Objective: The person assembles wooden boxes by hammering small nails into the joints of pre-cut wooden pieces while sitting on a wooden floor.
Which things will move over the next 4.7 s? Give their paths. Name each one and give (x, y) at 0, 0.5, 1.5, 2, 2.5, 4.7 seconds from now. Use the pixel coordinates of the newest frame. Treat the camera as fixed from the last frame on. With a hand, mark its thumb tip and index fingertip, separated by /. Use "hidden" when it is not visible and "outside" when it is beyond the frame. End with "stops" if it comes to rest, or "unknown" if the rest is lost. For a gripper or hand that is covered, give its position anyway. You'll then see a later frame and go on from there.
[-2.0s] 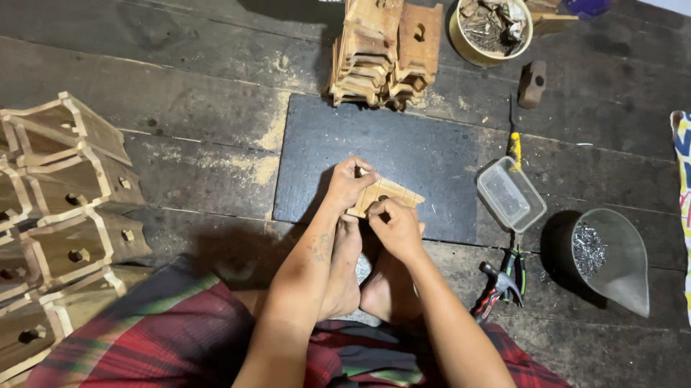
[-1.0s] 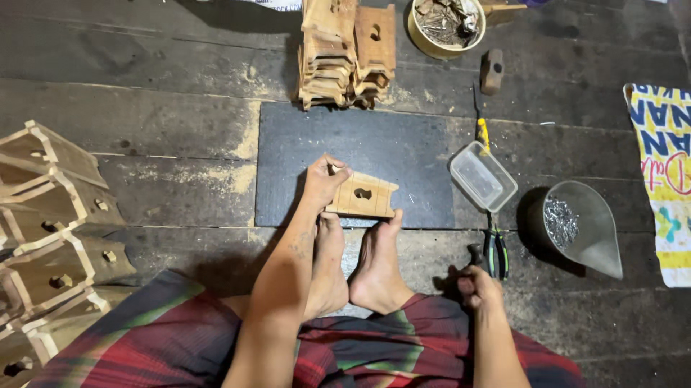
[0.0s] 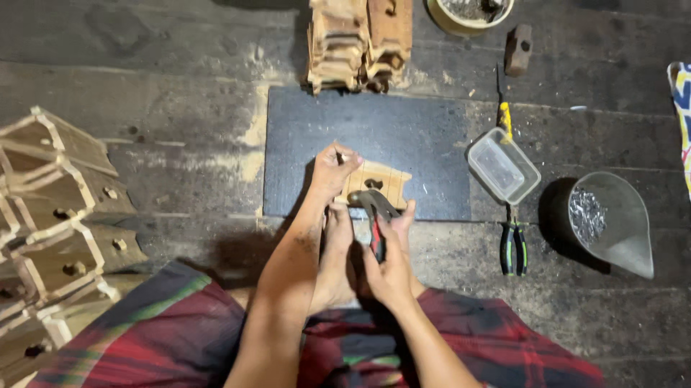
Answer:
small wooden box with keyhole cutout: (374, 186) (374, 184) (374, 184) (372, 184) (324, 194) (349, 175)
claw hammer with red and black handle: (376, 223) (376, 224) (378, 226) (390, 225) (326, 298) hidden
left hand: (361, 157)/(351, 153) (360, 156)/(352, 153) (354, 155)/(351, 152) (358, 157)/(352, 154) (299, 165)/(292, 161) (439, 179)/(424, 179)
right hand: (366, 244)/(380, 211) (365, 244)/(379, 217) (369, 243)/(380, 211) (376, 251)/(391, 230) (319, 288)/(312, 241) unknown

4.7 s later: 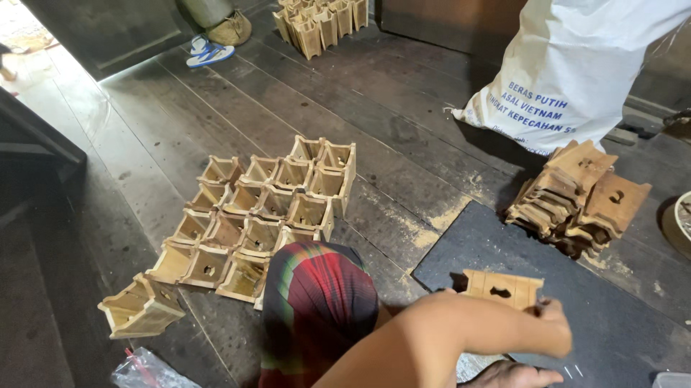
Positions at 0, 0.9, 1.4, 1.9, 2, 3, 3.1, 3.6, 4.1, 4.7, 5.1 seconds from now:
small wooden box with keyhole cutout: (501, 295) (513, 315) (502, 295) (503, 284) (510, 289) (501, 322) (501, 324) (491, 302) (512, 313) stops
left hand: (598, 357)/(578, 351) (534, 364)/(538, 316) (498, 333)/(549, 307) (508, 322)/(494, 289) (489, 315)/(488, 285) (488, 287)/(497, 287) (489, 287)/(496, 287) (519, 317)/(516, 291) (512, 343)/(546, 330) (517, 350)/(520, 328) (519, 345)/(525, 327)

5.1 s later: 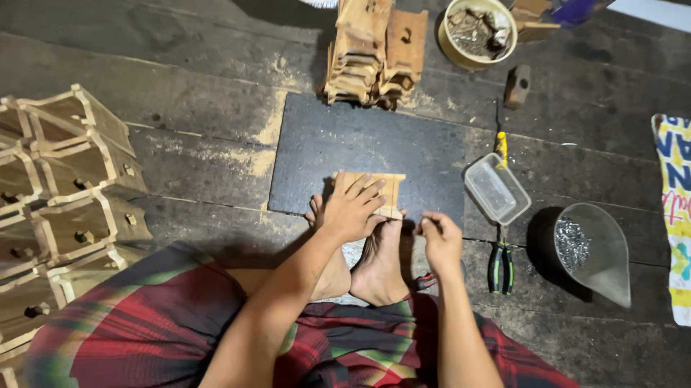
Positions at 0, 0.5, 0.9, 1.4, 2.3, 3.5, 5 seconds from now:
right hand: (425, 222)/(422, 214) (399, 212)/(396, 209) (400, 213)/(404, 200) (395, 215)/(399, 202) (417, 205)/(430, 195) (398, 207)/(403, 192) (418, 245)/(442, 244)

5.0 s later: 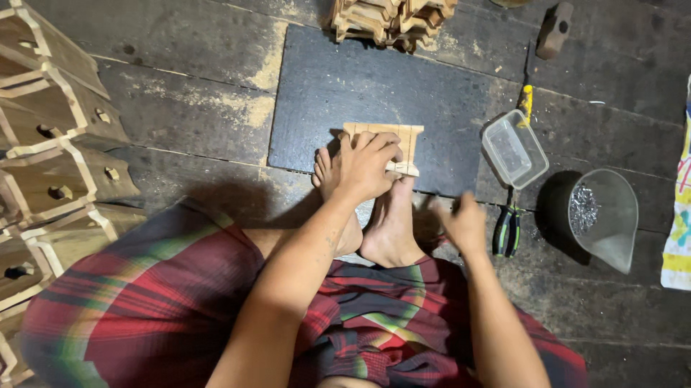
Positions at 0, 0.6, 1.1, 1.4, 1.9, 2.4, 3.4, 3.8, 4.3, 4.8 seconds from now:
claw hammer with red and black handle: (441, 237) (441, 237) (441, 237) (441, 237) (441, 237) (441, 237) (472, 216) (425, 194) (430, 195) (440, 189)
left hand: (396, 176)/(397, 161) (394, 173)/(396, 150) (396, 172)/(394, 148) (398, 173)/(394, 148) (397, 173)/(390, 146) (393, 172)/(390, 146) (395, 175)/(399, 164) (388, 171)/(395, 141) (395, 162)/(396, 139) (378, 169)/(398, 140)
right hand: (427, 206)/(452, 205) (408, 184)/(418, 170) (416, 171)/(419, 168) (420, 173)/(419, 167) (409, 168)/(413, 160) (406, 170)/(405, 165) (450, 227)/(475, 206) (415, 216)/(428, 181) (418, 216)/(428, 202) (426, 213)/(446, 182)

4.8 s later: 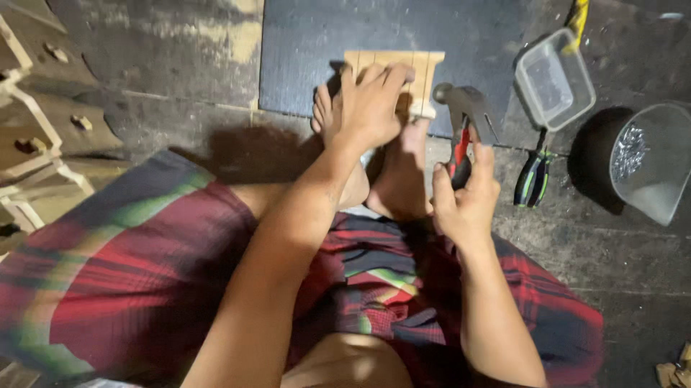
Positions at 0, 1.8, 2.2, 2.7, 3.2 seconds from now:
claw hammer with red and black handle: (462, 138) (468, 146) (487, 179) (457, 130) (447, 134)
left hand: (388, 114)/(413, 77) (399, 143)/(406, 110) (397, 126)/(411, 68) (403, 121)/(411, 77) (386, 116)/(409, 68)
right hand: (443, 167)/(470, 129) (444, 208)/(469, 176) (464, 205)/(498, 173) (441, 158)/(467, 119) (441, 166)/(449, 154)

